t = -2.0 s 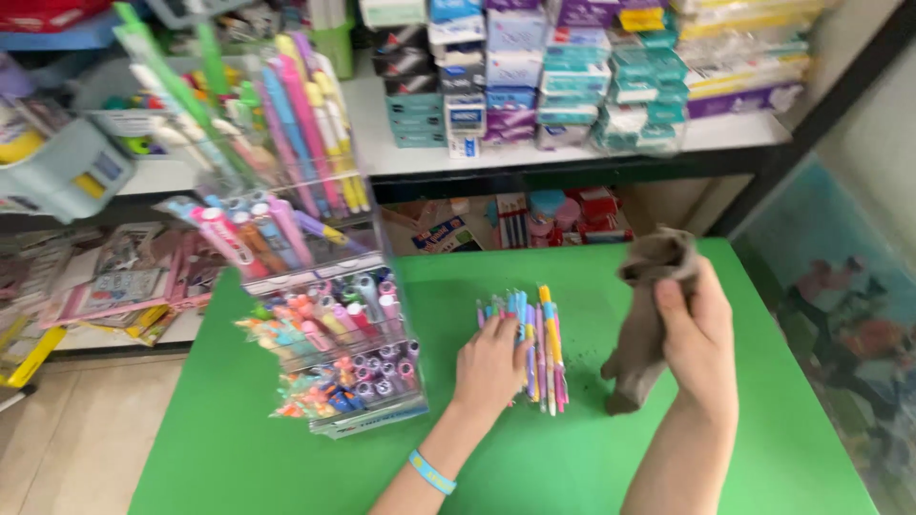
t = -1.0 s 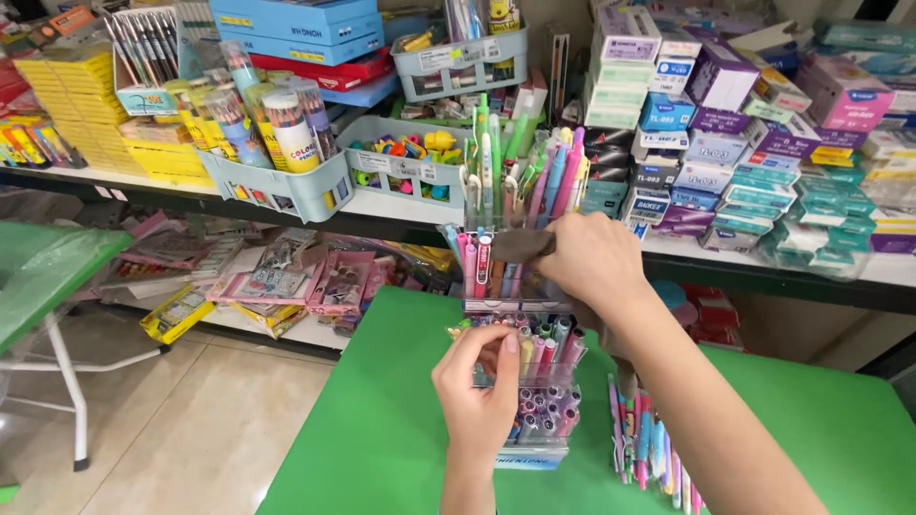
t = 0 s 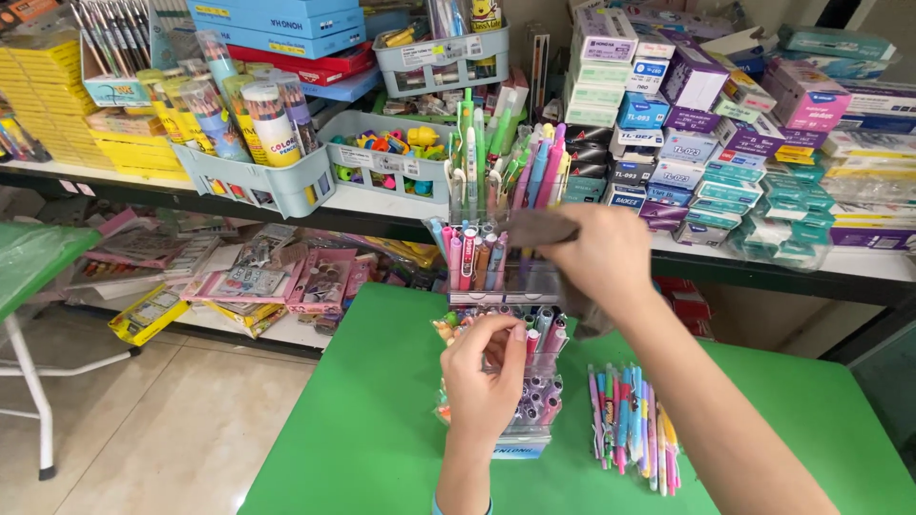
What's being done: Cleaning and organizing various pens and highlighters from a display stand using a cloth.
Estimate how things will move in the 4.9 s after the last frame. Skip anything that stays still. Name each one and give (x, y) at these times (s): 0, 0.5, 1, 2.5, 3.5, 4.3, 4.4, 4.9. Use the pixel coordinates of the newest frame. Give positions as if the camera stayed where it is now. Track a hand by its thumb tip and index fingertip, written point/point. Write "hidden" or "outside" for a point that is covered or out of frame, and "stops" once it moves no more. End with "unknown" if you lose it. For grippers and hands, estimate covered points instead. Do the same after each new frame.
gray-brown cloth: (561, 265) (731, 434) (685, 413) (677, 402) (742, 452) (771, 452) stops
purple pen with yellow grip: (525, 265) (650, 369) (660, 356) (661, 366) (547, 361) (624, 374) (614, 368) (544, 224)
left hand: (520, 328)/(519, 326) (633, 392)/(625, 380) (650, 376)/(648, 376) (635, 373)/(624, 376) (516, 336)/(520, 322) (638, 376)/(632, 353) (623, 370)/(613, 346) (525, 311)/(488, 272)
right hand: (533, 246)/(550, 232) (708, 368)/(714, 352) (705, 362)/(665, 342) (697, 365)/(670, 341) (707, 448)/(706, 426) (622, 408)/(643, 370) (613, 396)/(636, 353) (545, 222)/(574, 184)

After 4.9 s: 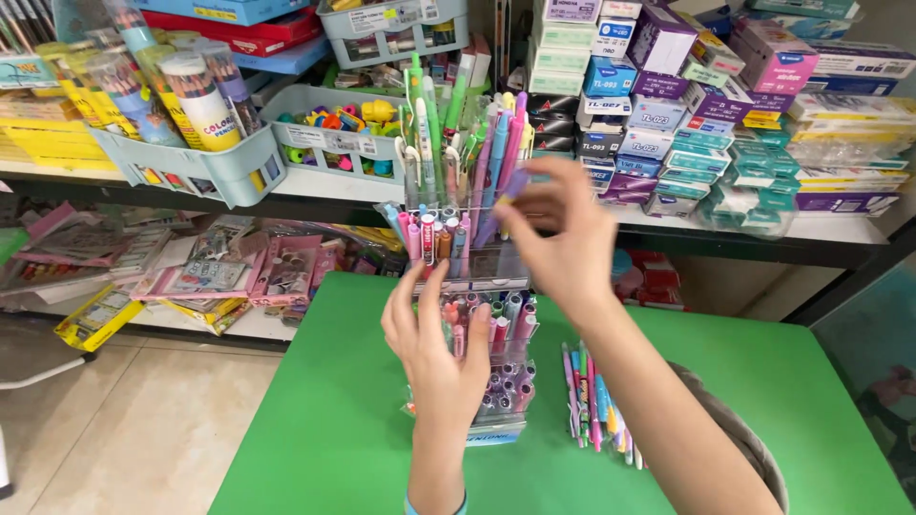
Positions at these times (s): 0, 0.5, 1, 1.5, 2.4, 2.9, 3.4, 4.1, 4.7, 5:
purple pen with yellow grip: (501, 209) (476, 241) (515, 249) stops
light blue pen: hidden hidden hidden (616, 366) (488, 223) (506, 256) stops
blue pen with red grip: (597, 387) (597, 387) (597, 387) (597, 387) (597, 387) (594, 369) (592, 355) (628, 232) (478, 246) (476, 250)
yellow pen with blue grip: (656, 366) (656, 366) (656, 366) (656, 366) (656, 366) (656, 366) (656, 366) (656, 366) (638, 360) (632, 359)
left hand: (484, 307)/(441, 267) (498, 317)/(470, 276) (551, 332)/(540, 295) (554, 333)/(547, 303) (497, 317)/(480, 275) (622, 360)/(625, 321) (599, 370)/(603, 332) (517, 331)/(504, 287) (500, 326)/(488, 280) (515, 330)/(513, 295)
right hand: (501, 208)/(530, 165) (487, 231)/(481, 211) (599, 337)/(608, 320) (616, 382)/(633, 353) (489, 227)/(504, 200) (607, 276)/(611, 251) (591, 364)/(610, 352) (630, 240)/(719, 188) (487, 247)/(486, 228) (548, 254)/(549, 225)

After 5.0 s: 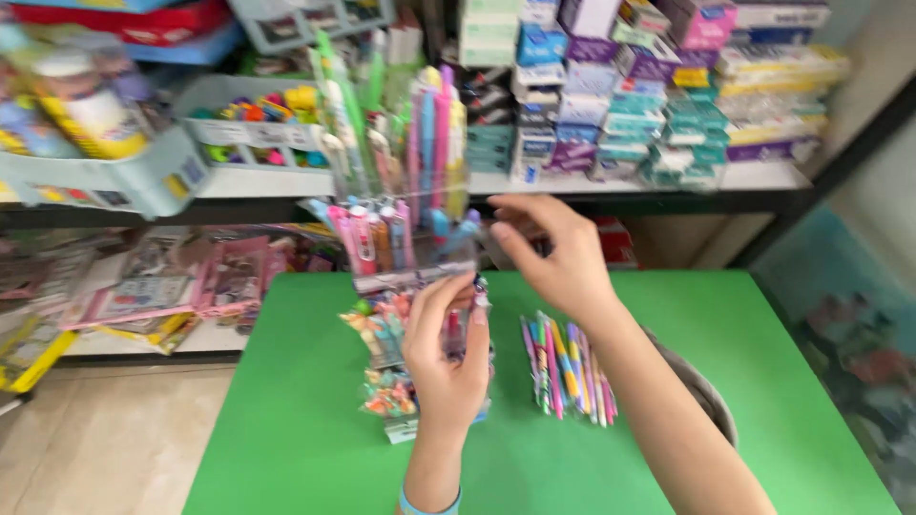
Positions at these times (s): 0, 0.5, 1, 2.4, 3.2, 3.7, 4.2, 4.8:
yellow pen with blue grip: (596, 323) (591, 320) (602, 277) (446, 222) (437, 235) (431, 243) stops
purple pen with yellow grip: (577, 358) (577, 358) (577, 358) (577, 358) (577, 358) (577, 358) (582, 361) (605, 279)
left hand: (475, 312)/(469, 276) (597, 355)/(594, 323) (595, 343)/(595, 304) (490, 317)/(483, 283) (494, 322)/(490, 289) (526, 320)/(523, 290) (562, 377)/(562, 363) (582, 340)/(564, 278)
right hand: (500, 230)/(498, 199) (590, 341)/(602, 323) (597, 304)/(637, 232) (468, 235)/(455, 210) (434, 235)/(431, 216) (525, 244)/(522, 229) (567, 344)/(579, 330) (610, 268)/(635, 232)

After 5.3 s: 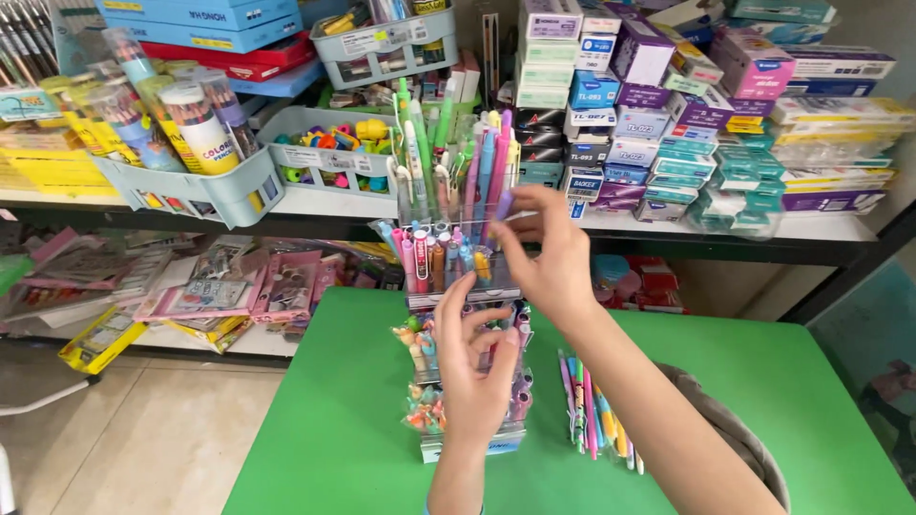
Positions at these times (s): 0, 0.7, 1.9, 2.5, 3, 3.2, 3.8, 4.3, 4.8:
purple pen with yellow grip: (497, 222) (501, 256) hidden hidden hidden hidden hidden hidden hidden
bright pink pen: hidden hidden (638, 400) (642, 282) (533, 253) (536, 260) (490, 219) (483, 236) (483, 236)
left hand: (511, 332)/(473, 277) (522, 329)/(487, 278) (626, 431)/(621, 396) (586, 351)/(572, 304) (507, 325)/(505, 299) (520, 331)/(512, 298) (494, 326)/(474, 284) (508, 327)/(493, 288) (612, 386)/(615, 357)
right hand: (501, 224)/(527, 187) (524, 242)/(518, 224) (628, 389)/(644, 373) (640, 294)/(681, 231) (538, 291)/(520, 258) (535, 300)/(512, 269) (483, 233)/(495, 181) (513, 249)/(498, 213) (621, 353)/(623, 339)

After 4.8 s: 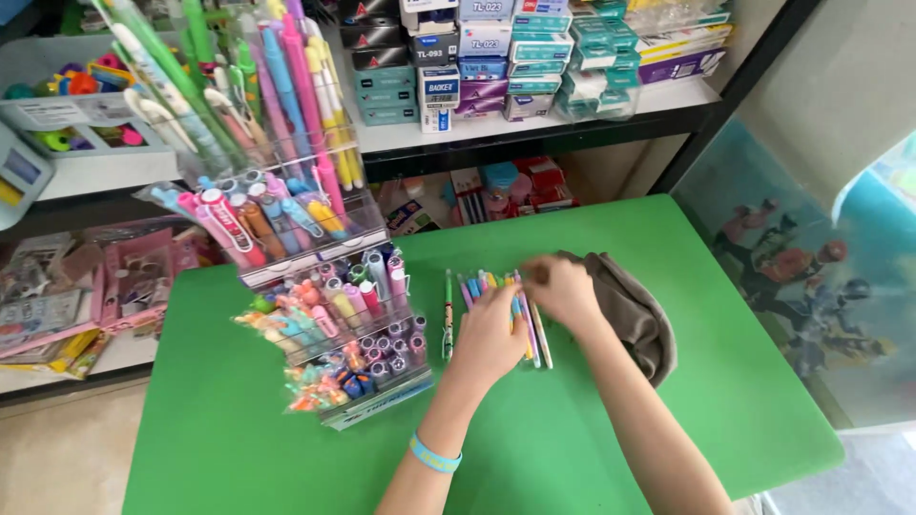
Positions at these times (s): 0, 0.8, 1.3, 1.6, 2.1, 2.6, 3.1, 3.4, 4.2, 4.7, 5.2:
cream white pen: (541, 335) (539, 301) (425, 153) (339, 180) (350, 188) (346, 192) stops
pale pink pen: (530, 326) (530, 326) (530, 326) (530, 326) (530, 326) (530, 326) (530, 326) (530, 319) (411, 161) (283, 152) (290, 207)
left hand: (519, 315)/(518, 284) (543, 343)/(531, 321) (414, 311)/(365, 245) (397, 307)/(357, 245) (396, 306)/(358, 245) (447, 301)/(429, 245) (514, 307)/(501, 271) (526, 324)/(517, 291) (426, 296)/(389, 241) (412, 297)/(356, 240) (415, 294)/(359, 237)
right hand: (526, 274)/(526, 259) (537, 299)/(545, 260) (445, 151)/(501, 86) (333, 177)/(350, 128) (331, 193)/(322, 172) (453, 208)/(449, 189) (521, 310)/(535, 283) (519, 308)/(528, 300) (462, 153)/(537, 66) (356, 144)/(384, 41) (345, 202)/(312, 164)

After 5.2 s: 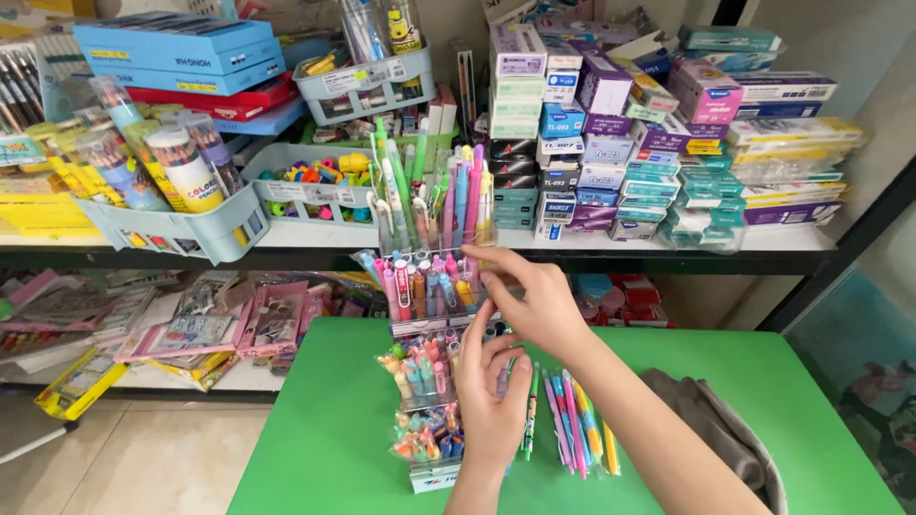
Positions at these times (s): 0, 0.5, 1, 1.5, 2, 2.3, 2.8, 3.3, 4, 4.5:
yellow pen with blue grip: (611, 448) (611, 448) (611, 412) (616, 373) (585, 240) (484, 258) (466, 285) (473, 277) stops
yellow pen with blue grip in clear wrap: (588, 421) (588, 421) (588, 421) (588, 421) (588, 421) (588, 421) (588, 421) (588, 421) (592, 409) (622, 370)
left hand: (526, 358)/(489, 305) (573, 366)/(564, 317) (598, 421)/(596, 395) (612, 424)/(606, 376) (515, 354)/(497, 308) (490, 353)/(468, 306) (486, 354)/(468, 309) (540, 366)/(530, 318) (590, 428)/(579, 379) (598, 383)/(593, 368)
right hand: (487, 276)/(472, 246) (576, 301)/(572, 282) (594, 408)/(616, 376) (611, 381)/(620, 334) (587, 248)/(649, 194) (492, 256)/(513, 212) (480, 285)/(461, 257) (538, 288)/(525, 261) (584, 406)/(598, 383) (628, 376)/(626, 362)

